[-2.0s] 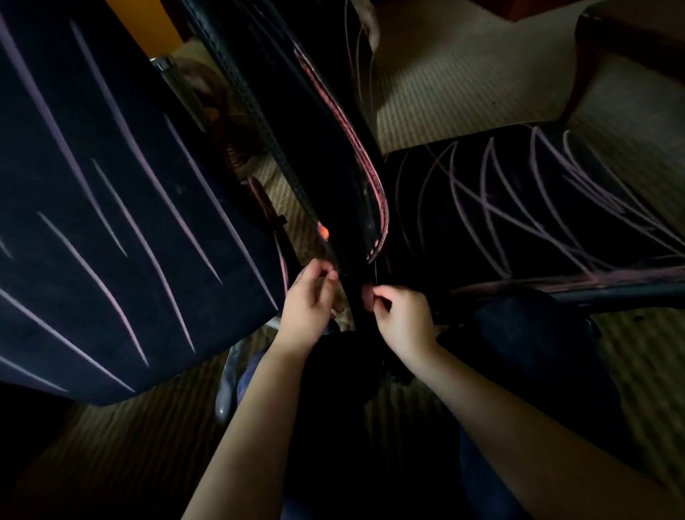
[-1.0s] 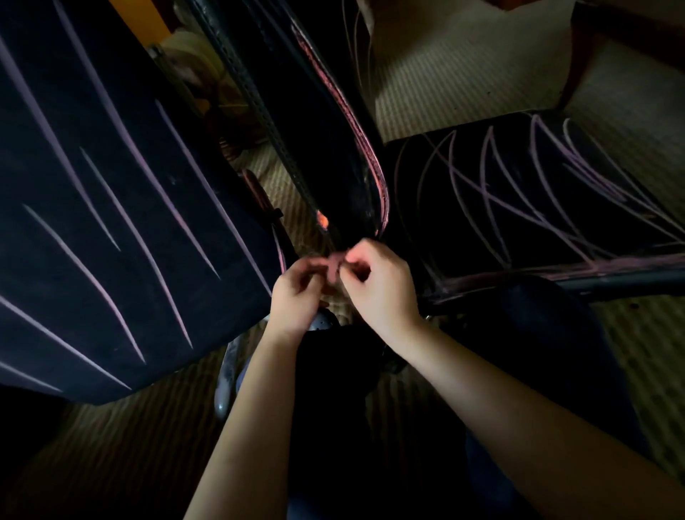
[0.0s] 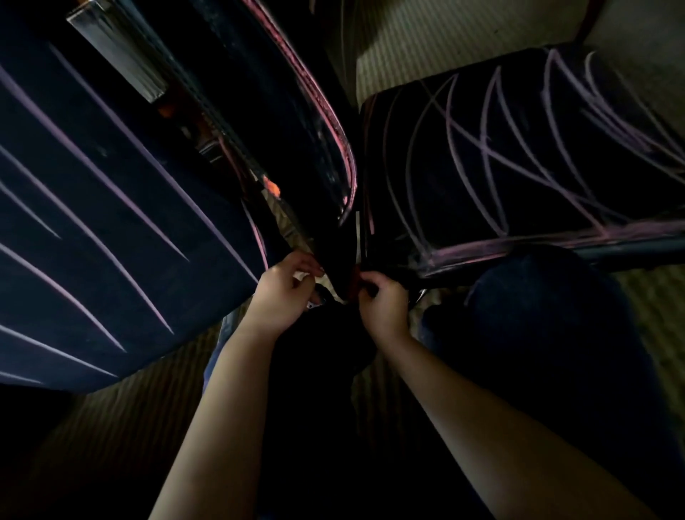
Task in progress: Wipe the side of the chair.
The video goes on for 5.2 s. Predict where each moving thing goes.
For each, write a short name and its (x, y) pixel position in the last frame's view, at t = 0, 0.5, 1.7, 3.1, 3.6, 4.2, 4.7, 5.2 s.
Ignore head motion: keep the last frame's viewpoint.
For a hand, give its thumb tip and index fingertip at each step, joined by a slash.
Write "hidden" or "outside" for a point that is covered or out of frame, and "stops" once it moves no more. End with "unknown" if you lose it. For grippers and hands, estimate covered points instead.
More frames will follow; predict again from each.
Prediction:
reddish-brown cleaning cloth: (356, 285) (338, 259) (350, 266) (365, 264) (373, 270) (371, 276) (381, 278) (390, 299)
left hand: (302, 282)/(319, 271) (300, 275)/(315, 263) (289, 179)/(268, 200) (296, 186)/(273, 210) (296, 187)/(274, 213) (295, 186)/(273, 212) (299, 187)/(278, 212) (356, 224)/(339, 226)
right hand: (365, 287)/(359, 274) (348, 261)/(343, 244) (336, 222)/(344, 227) (354, 190)/(370, 208) (353, 187)/(367, 195) (347, 209)/(362, 218) (352, 212)/(366, 217) (354, 238)/(354, 225)

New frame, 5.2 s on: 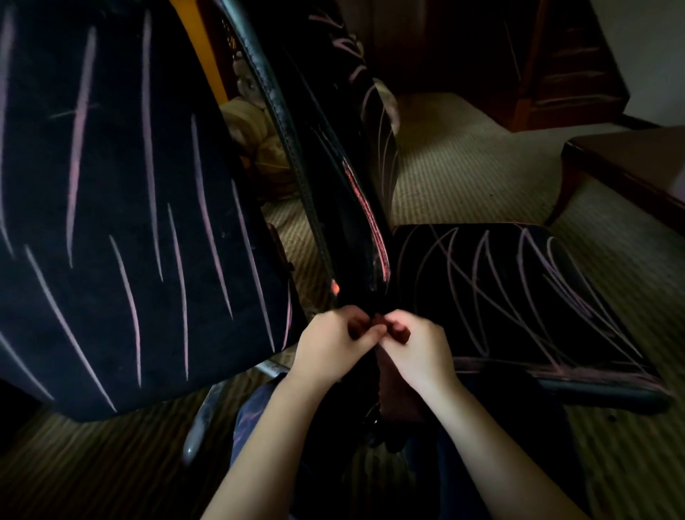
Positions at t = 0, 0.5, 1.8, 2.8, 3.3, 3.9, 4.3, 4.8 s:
reddish-brown cleaning cloth: (396, 384) (384, 359) (382, 336) (394, 348) (389, 343) (390, 329) (394, 328) (394, 314)
left hand: (383, 323)/(368, 321) (355, 310)/(345, 321) (344, 278)/(326, 288) (344, 280)/(326, 292) (344, 281)/(327, 294) (341, 230)/(314, 250) (338, 232)/(316, 252) (341, 235)/(318, 256)
right hand: (377, 332)/(378, 323) (390, 322)/(393, 323) (387, 273)/(395, 278) (389, 281)/(398, 284) (389, 285)/(398, 287) (388, 271)/(397, 271) (386, 254)/(395, 257) (380, 225)/(388, 229)

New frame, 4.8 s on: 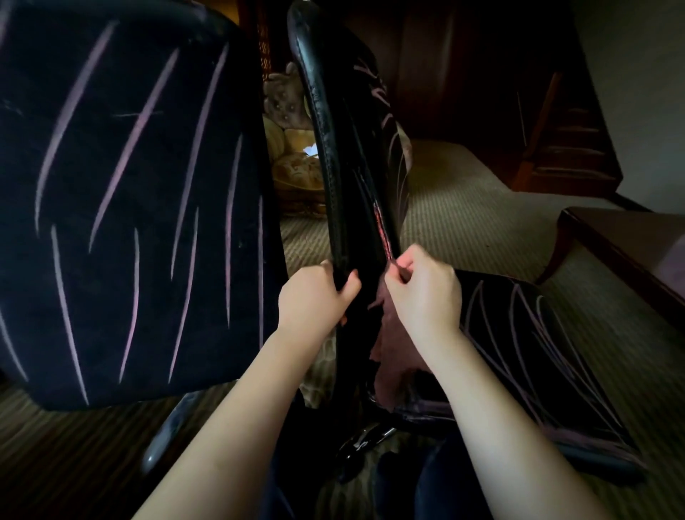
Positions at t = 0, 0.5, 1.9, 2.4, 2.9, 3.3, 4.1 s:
reddish-brown cleaning cloth: (394, 348) (399, 338) (400, 334) (407, 370) (405, 370) (404, 375) (415, 322)
left hand: (356, 265)/(330, 281) (357, 268)/(332, 284) (361, 274)/(336, 290) (359, 274)/(334, 290) (363, 276)/(340, 289) (365, 276)/(343, 288) (356, 218)/(330, 231)
right hand: (393, 262)/(400, 267) (393, 260)/(402, 268) (400, 272)/(401, 269) (404, 297)/(407, 299) (408, 301)/(410, 302) (409, 312)/(411, 311) (391, 231)/(393, 230)

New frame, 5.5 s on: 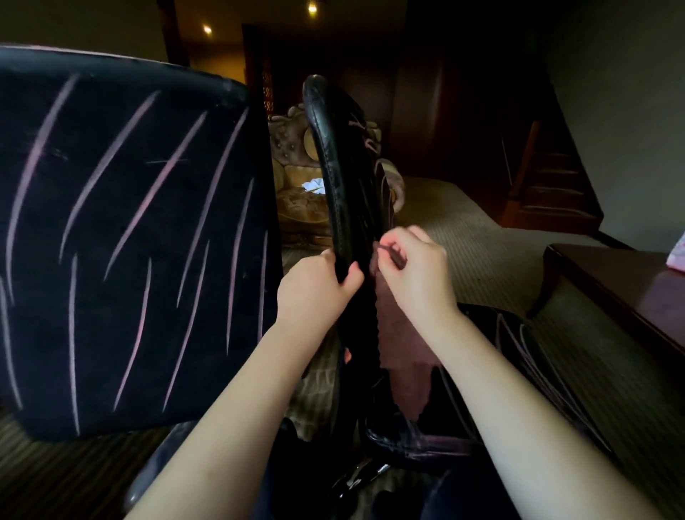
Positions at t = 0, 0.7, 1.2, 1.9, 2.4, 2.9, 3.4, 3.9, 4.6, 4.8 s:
reddish-brown cleaning cloth: (402, 338) (390, 356) (393, 347) (380, 340) (374, 330) (364, 327) (391, 328) (393, 360) (380, 399) (403, 397)
left hand: (356, 258)/(333, 271) (356, 257)/(332, 272) (364, 253)/(332, 275) (349, 214)/(326, 235) (342, 239)/(328, 243) (337, 243)/(324, 247) (338, 243)/(331, 246) (348, 297)/(332, 301) (348, 309)/(334, 308) (344, 338)/(329, 340)
right hand: (383, 252)/(382, 251) (397, 282)/(397, 282) (397, 273)/(396, 274) (387, 278)/(384, 252) (372, 246)/(365, 226) (358, 249)/(357, 226) (380, 252)/(374, 232) (388, 277)/(382, 258) (396, 366)/(388, 353) (413, 344)/(407, 329)

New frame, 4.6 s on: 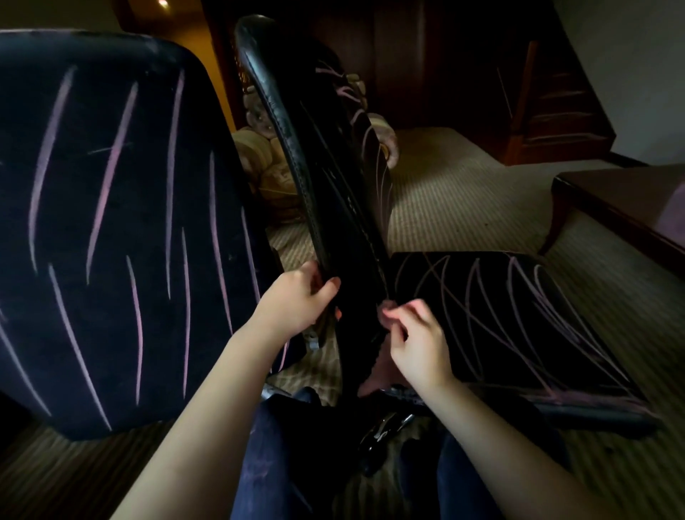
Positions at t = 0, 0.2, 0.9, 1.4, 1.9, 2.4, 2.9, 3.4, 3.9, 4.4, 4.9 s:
reddish-brown cleaning cloth: (384, 359) (407, 354) (341, 365) (358, 361) (356, 377) (348, 363) (333, 187) (339, 261) (346, 265) (339, 260) (349, 264)
left hand: (337, 276)/(324, 276) (339, 305)/(325, 309) (317, 365)/(321, 361) (323, 373)/(326, 363) (321, 377)/(325, 364) (316, 342)/(323, 329) (298, 191)/(280, 197) (289, 138)/(281, 141) (288, 141)/(280, 149) (290, 142)/(276, 156) (290, 146)/(275, 161)
right hand: (397, 324)/(387, 313) (411, 300)/(402, 286) (356, 351)/(345, 344) (361, 364)/(367, 349) (351, 385)/(352, 369) (354, 362)/(349, 352) (317, 112)/(305, 88) (316, 176)/(316, 162) (318, 174)/(320, 164) (322, 175)/(319, 165) (330, 186)/(326, 175)

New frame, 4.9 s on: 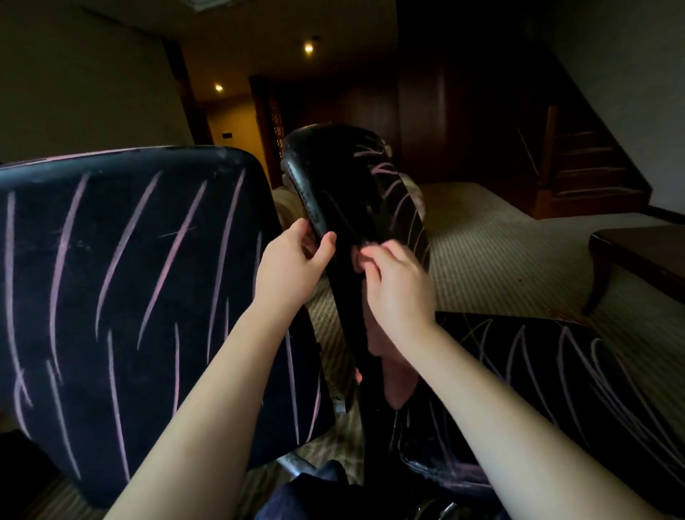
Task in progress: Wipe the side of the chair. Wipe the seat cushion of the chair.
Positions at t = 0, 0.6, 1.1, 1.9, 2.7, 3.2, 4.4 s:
reddish-brown cleaning cloth: (386, 341) (364, 235) (350, 235) (410, 346) (607, 493) outside outside
left hand: (332, 230)/(317, 243) (310, 223)/(307, 223) (251, 167)/(265, 171) (352, 272)/(357, 255) (543, 396)/(540, 389) (613, 456)/(613, 455) (573, 481)/(575, 466)
right hand: (368, 263)/(363, 253) (357, 155)/(345, 139) (301, 166)/(282, 165) (390, 283)/(372, 280) (619, 508)/(643, 498) outside outside

